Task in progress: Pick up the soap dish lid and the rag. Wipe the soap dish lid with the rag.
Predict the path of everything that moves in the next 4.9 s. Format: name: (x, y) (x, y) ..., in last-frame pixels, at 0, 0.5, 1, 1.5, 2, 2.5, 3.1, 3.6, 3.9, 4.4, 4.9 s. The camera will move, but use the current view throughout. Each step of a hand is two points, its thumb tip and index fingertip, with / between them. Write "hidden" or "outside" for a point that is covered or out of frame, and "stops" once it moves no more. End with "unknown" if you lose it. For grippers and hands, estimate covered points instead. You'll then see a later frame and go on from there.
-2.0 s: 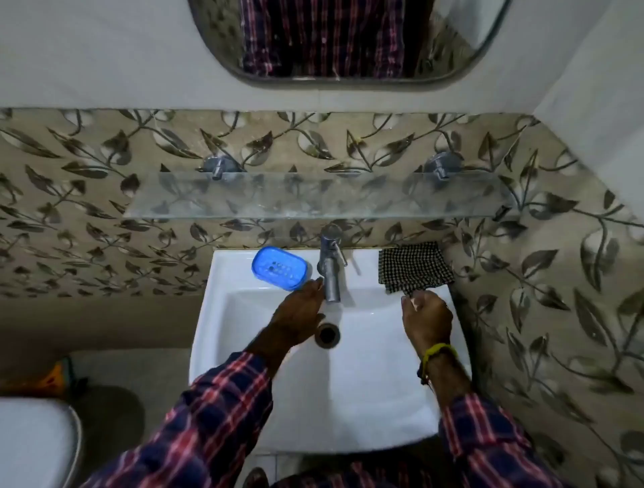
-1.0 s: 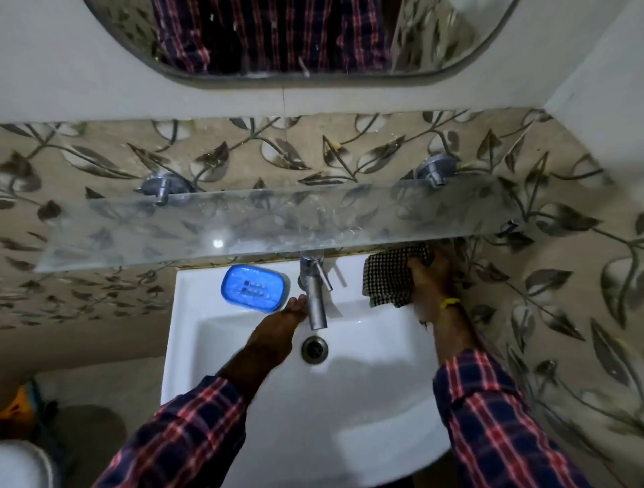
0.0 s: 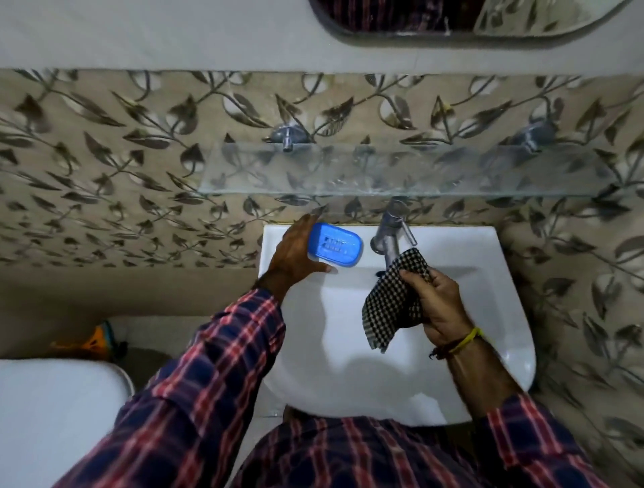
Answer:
blue plastic soap dish lid: (334, 244) (333, 242) (334, 239) (337, 267) (373, 297) (380, 292) (385, 288) (384, 277) (387, 275) (390, 276) (383, 282)
black and white checkered rag: (392, 299) (400, 298) (402, 296) (420, 302) (421, 337) (432, 320) (424, 303) (415, 323) (416, 325) (426, 341) (404, 327)
left hand: (333, 271)/(311, 218) (331, 266)/(317, 223) (340, 264)/(318, 226) (340, 288)/(326, 242) (388, 301)/(367, 256) (368, 245)/(382, 239) (386, 246)/(404, 242) (374, 241)/(398, 235) (378, 234)/(398, 230) (386, 233)/(405, 230) (374, 232)/(396, 237)
right hand: (401, 273)/(399, 269) (397, 270)/(397, 268) (399, 266)/(398, 266) (407, 272)/(411, 268) (387, 297)/(388, 289) (397, 268)/(400, 269) (401, 260)/(401, 253) (388, 282)/(386, 283) (388, 291)/(387, 292) (384, 313)/(387, 315) (394, 331)/(378, 322)

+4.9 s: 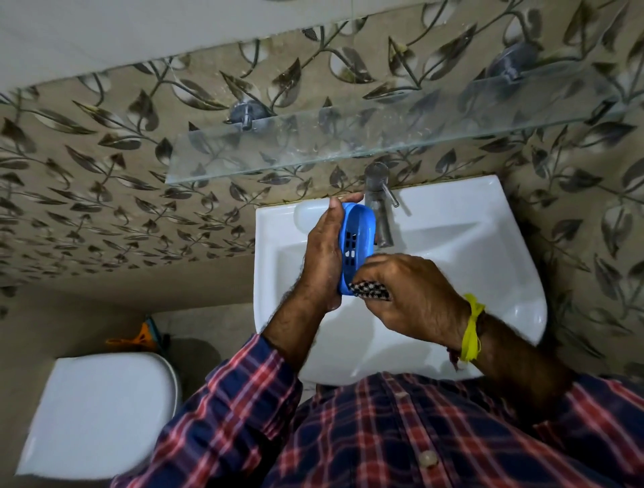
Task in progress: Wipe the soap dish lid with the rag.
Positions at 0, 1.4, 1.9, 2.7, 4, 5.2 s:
blue plastic soap dish lid: (355, 248) (348, 253) (350, 248) (358, 229) (338, 236) (349, 275)
black and white checkered rag: (370, 290) (378, 289) (385, 296) (391, 283) (394, 291) (352, 262)
left hand: (336, 198)/(364, 200) (333, 223)/(372, 224) (329, 200)/(363, 212) (362, 253)/(343, 206) (289, 194)/(359, 200) (321, 239)/(368, 235)
right hand: (366, 294)/(349, 288) (347, 251)/(342, 242) (350, 263)/(350, 268) (363, 247)/(368, 245) (359, 265)/(355, 260) (348, 265)/(330, 244)

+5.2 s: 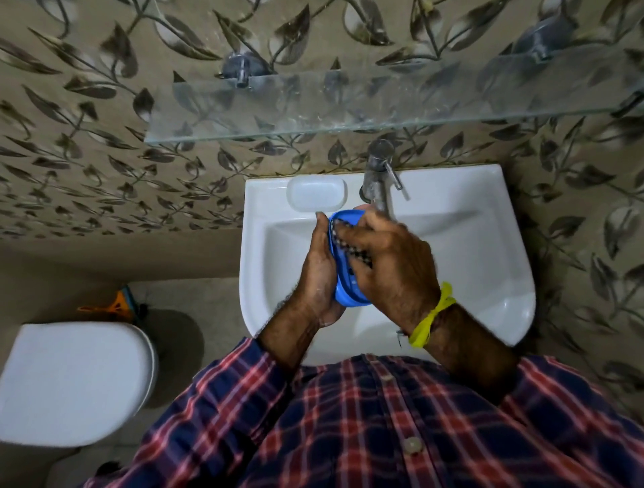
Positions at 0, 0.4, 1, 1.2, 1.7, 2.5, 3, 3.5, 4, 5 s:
blue plastic soap dish lid: (346, 260) (349, 246) (348, 247) (343, 246) (342, 251) (336, 247) (344, 254) (345, 255) (343, 250) (346, 240)
black and white checkered rag: (352, 247) (354, 267) (356, 277) (357, 286) (343, 291) (351, 266) (356, 246) (351, 238) (358, 237) (367, 276)
left hand: (319, 218)/(370, 218) (313, 207)/(365, 205) (313, 200)/(365, 205) (310, 196)/(365, 207) (308, 199)/(367, 217) (301, 199)/(360, 215) (316, 208)/(365, 212) (318, 206)/(363, 208) (316, 200)/(360, 205) (322, 189)/(358, 194)
right hand: (348, 249)/(330, 225) (351, 269)/(332, 242) (356, 277)/(330, 264) (359, 285)/(335, 273) (367, 289)/(340, 290) (361, 271)/(343, 254) (359, 246)/(349, 225) (355, 240)/(341, 216) (357, 238)/(345, 215) (377, 272)/(353, 265)

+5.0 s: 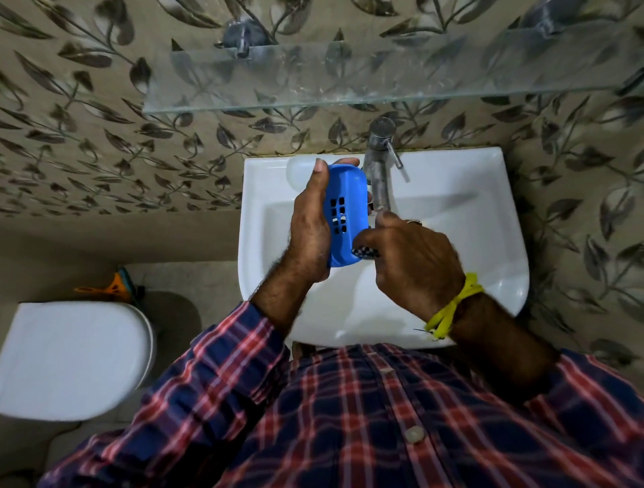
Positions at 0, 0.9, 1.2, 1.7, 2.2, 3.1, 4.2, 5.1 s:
blue plastic soap dish lid: (345, 215) (361, 216) (355, 198) (342, 201) (343, 229) (330, 239) (332, 233) (340, 231)
black and white checkered rag: (365, 252) hidden hidden hidden (354, 184) (361, 235) (366, 225) (358, 213)
left hand: (323, 162)/(359, 169) (360, 177)/(380, 176) (349, 155)/(380, 151) (367, 179)/(353, 145) (348, 210)/(348, 211) (333, 220)/(330, 209) (331, 218)/(321, 216) (347, 215)/(322, 236)
right hand: (375, 248)/(352, 241) (381, 256)/(352, 257) (375, 242)/(352, 237) (397, 235)/(370, 231) (373, 204)/(345, 178) (366, 223)/(341, 187) (379, 224)/(351, 193) (374, 201)/(347, 181)

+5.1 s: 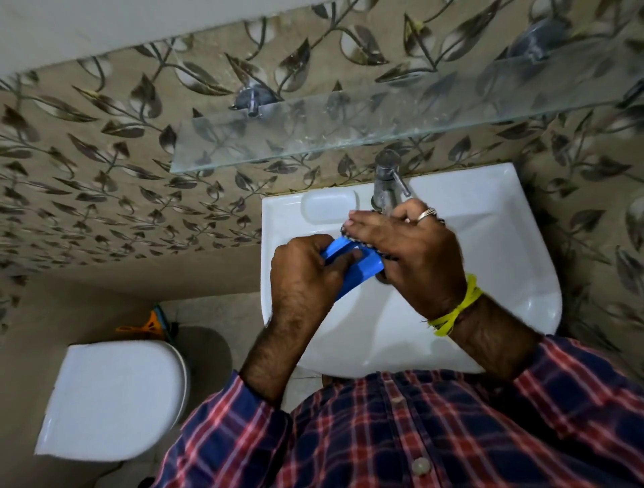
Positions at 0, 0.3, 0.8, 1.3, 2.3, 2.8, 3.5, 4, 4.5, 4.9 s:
blue plastic soap dish lid: (352, 264) (349, 260) (348, 269) (346, 259) (346, 241) (329, 244) (348, 260) (336, 225) (348, 234) (345, 227)
black and white checkered rag: (367, 247) (374, 244) (365, 242) (382, 234) (383, 234) (390, 263) (384, 246) (395, 270) (356, 254) (357, 253)
left hand: (357, 247)/(334, 271) (352, 247)/(339, 259) (354, 240)/(345, 245) (353, 231)/(342, 235) (341, 216)/(333, 215) (310, 224)/(300, 223) (334, 229)/(341, 247) (309, 202)/(323, 223) (317, 214)/(335, 246) (310, 212)/(324, 248)
right hand: (381, 233)/(353, 217) (384, 236)/(355, 212) (372, 232)/(346, 208) (376, 229)/(369, 200) (376, 231)/(368, 204) (373, 231)/(372, 208) (372, 219)/(362, 199) (389, 231)/(386, 213) (368, 248)/(346, 243) (366, 272)/(343, 277)

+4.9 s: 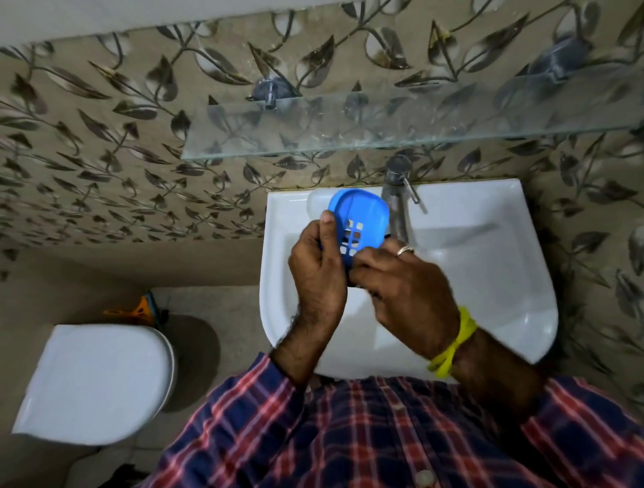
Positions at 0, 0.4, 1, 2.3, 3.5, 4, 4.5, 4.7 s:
blue plastic soap dish lid: (357, 229) (356, 239) (365, 242) (340, 263) (332, 260) (341, 253) (340, 255) (336, 255)
black and white checkered rag: (366, 256) (367, 254) (383, 286) (381, 279) (368, 262) (385, 277) (377, 269) (371, 262)
left hand: (323, 211)/(334, 248) (324, 214)/(335, 249) (380, 229)/(348, 202) (350, 264)/(344, 268) (352, 254)/(338, 249) (349, 260)/(330, 263) (353, 255)/(341, 248) (350, 252)/(339, 240)
right hand: (373, 275)/(350, 279) (383, 248)/(360, 248) (372, 237)/(375, 229) (392, 250)/(362, 226) (381, 252)/(345, 227) (388, 236)/(385, 209) (389, 239)/(361, 209) (379, 234)/(353, 206)

